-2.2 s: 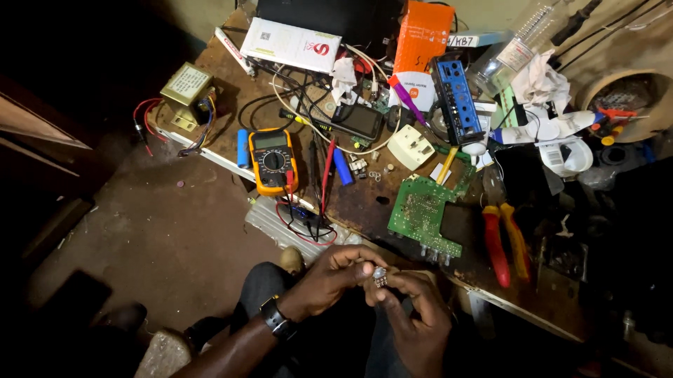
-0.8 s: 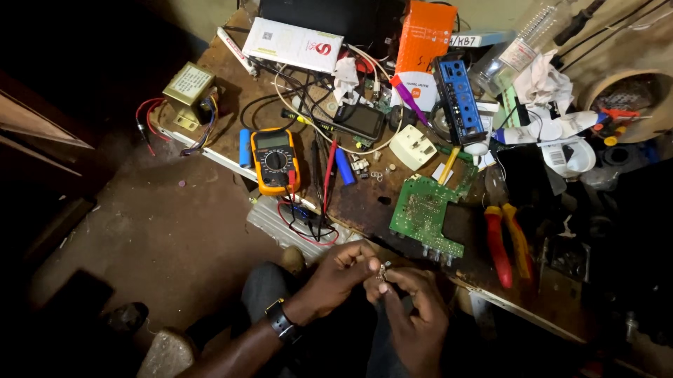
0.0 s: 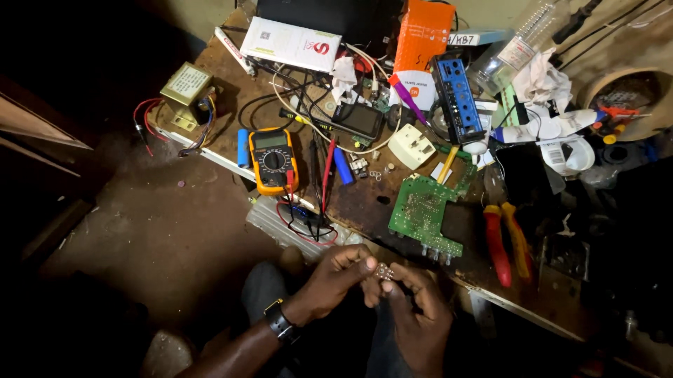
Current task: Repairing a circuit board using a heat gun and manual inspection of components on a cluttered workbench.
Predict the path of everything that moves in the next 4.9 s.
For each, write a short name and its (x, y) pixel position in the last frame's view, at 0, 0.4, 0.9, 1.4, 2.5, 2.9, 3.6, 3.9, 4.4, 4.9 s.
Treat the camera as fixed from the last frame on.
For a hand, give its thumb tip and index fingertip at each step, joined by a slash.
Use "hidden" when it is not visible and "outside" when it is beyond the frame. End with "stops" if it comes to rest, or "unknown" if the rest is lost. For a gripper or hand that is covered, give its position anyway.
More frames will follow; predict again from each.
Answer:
left hand: (375, 261)/(372, 278) (381, 278)/(379, 264) (385, 284)/(394, 265) (382, 280)/(379, 266) (382, 277)/(388, 266) (382, 275)/(383, 266) (379, 272)/(382, 266) (380, 273)/(383, 267) (380, 272)/(383, 267) (377, 265)/(375, 273)
right hand: (390, 283)/(394, 269) (403, 278)/(403, 265) (403, 276)/(397, 267) (396, 281)/(393, 272) (398, 283)/(396, 277) (401, 283)/(398, 273) (398, 283)/(395, 276) (396, 282)/(392, 277) (395, 285)/(395, 276) (389, 283)/(389, 276)

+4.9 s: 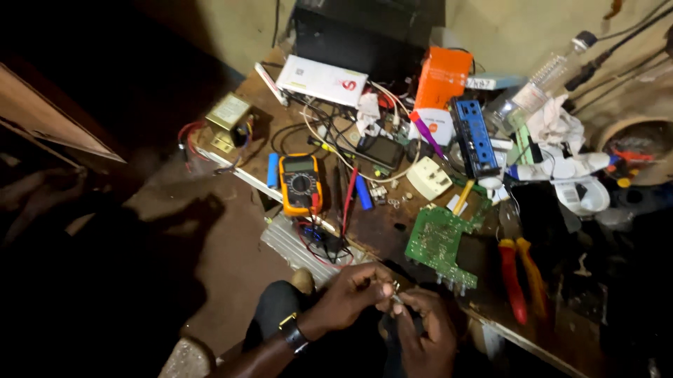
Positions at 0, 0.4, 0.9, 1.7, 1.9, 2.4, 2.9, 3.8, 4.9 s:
small metal potentiometer: (395, 292) (394, 287) (393, 280) (401, 264) (392, 275) stops
left hand: (392, 286)/(390, 295) (390, 285)/(388, 293) (388, 283)/(384, 288) (387, 276)/(381, 279) (388, 276)/(386, 278) (385, 276)/(395, 267) stops
right hand: (403, 306)/(403, 299) (404, 301)/(398, 300) (401, 295)/(392, 296) (413, 244)/(404, 247) (397, 289)/(389, 288) (398, 289)/(400, 284) (398, 286)/(398, 282) (403, 285)/(408, 279) (399, 287)/(402, 281)

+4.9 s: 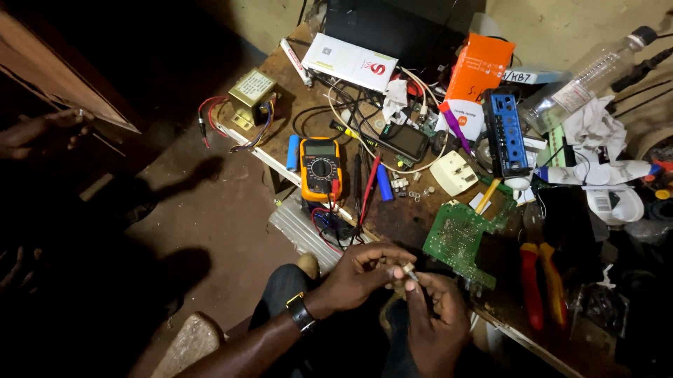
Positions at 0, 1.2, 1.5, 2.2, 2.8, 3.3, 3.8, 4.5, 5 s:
small metal potentiometer: (409, 271) (405, 215) (404, 203) (404, 203) (404, 203) (410, 209) hidden hidden hidden
left hand: (401, 270)/(413, 260) (392, 250)/(402, 236) (392, 249)/(403, 240) (397, 255)/(406, 221) (400, 259)/(411, 255) (399, 264)/(411, 261) (408, 269)/(418, 266) (402, 254)/(412, 251) (399, 247)/(410, 242)
right hand: (416, 285)/(419, 279) (421, 209)/(418, 203) (426, 210)/(427, 200) (441, 295)/(442, 283) (434, 280)/(433, 266) (413, 215)/(418, 196) (586, 267)/(575, 261) (547, 214)/(546, 210) (408, 198)/(413, 178)

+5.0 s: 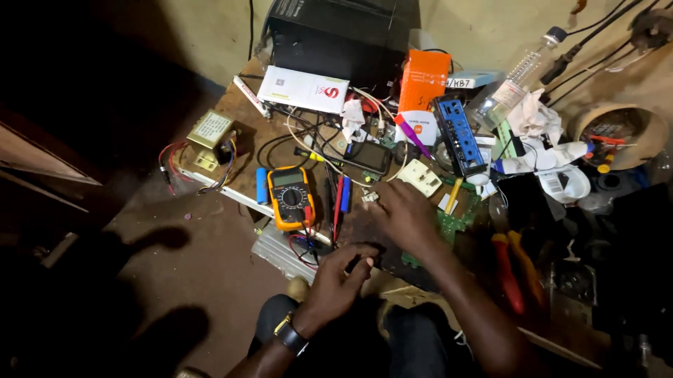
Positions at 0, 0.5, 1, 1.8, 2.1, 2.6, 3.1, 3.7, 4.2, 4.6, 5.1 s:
small metal potentiometer: (370, 196) (381, 217) hidden hidden hidden hidden hidden hidden hidden hidden hidden
small metal nuts and washers: (385, 208) (385, 208) (385, 208) (385, 208) (385, 208) (386, 209) (386, 210) (415, 192) (398, 200) (394, 231) hidden
right hand: (372, 207)/(373, 188) (385, 226)/(384, 213) (628, 176)/(625, 160) (402, 220)/(384, 189) (396, 214)/(383, 189) (402, 217)/(378, 200) (387, 220)/(372, 197) (411, 197)/(415, 192) (410, 184)/(403, 185) (407, 227)/(386, 219) (568, 182)/(553, 180)

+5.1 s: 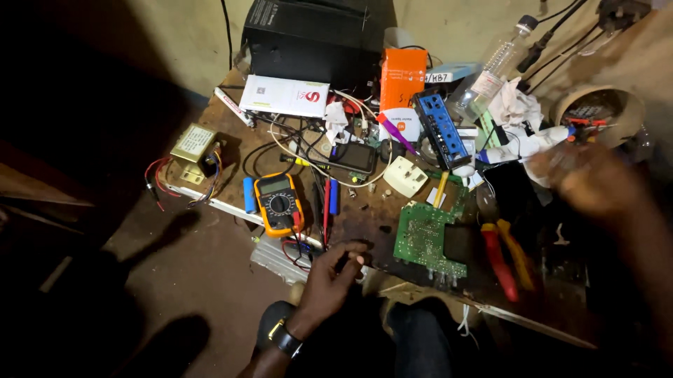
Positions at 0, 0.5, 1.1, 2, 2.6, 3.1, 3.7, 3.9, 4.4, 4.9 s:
small silver metal piece: (352, 193) (352, 193) (352, 193) (352, 193) (352, 193) (352, 193) (352, 198) (349, 200) (407, 200) (467, 309)
right hand: (551, 165)/(536, 164) (537, 136)/(528, 126) (371, 214)/(354, 195) (601, 145)/(591, 148) (378, 203)/(373, 183) (366, 200)/(361, 182) (352, 204)/(347, 188) (344, 191)/(351, 177) (409, 195)/(399, 191) (456, 301)/(444, 287)

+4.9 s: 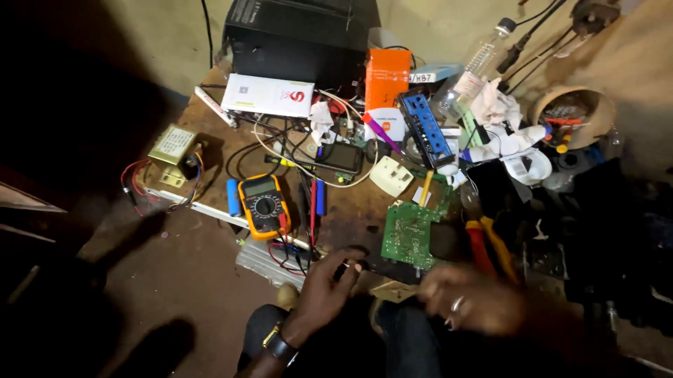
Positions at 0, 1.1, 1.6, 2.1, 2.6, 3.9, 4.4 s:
left hand: (356, 265)/(365, 255) (355, 269)/(364, 258) (353, 264)/(363, 256) (355, 262)/(364, 256) (356, 266)/(365, 258) (370, 288)/(379, 262) (360, 259)/(367, 249)

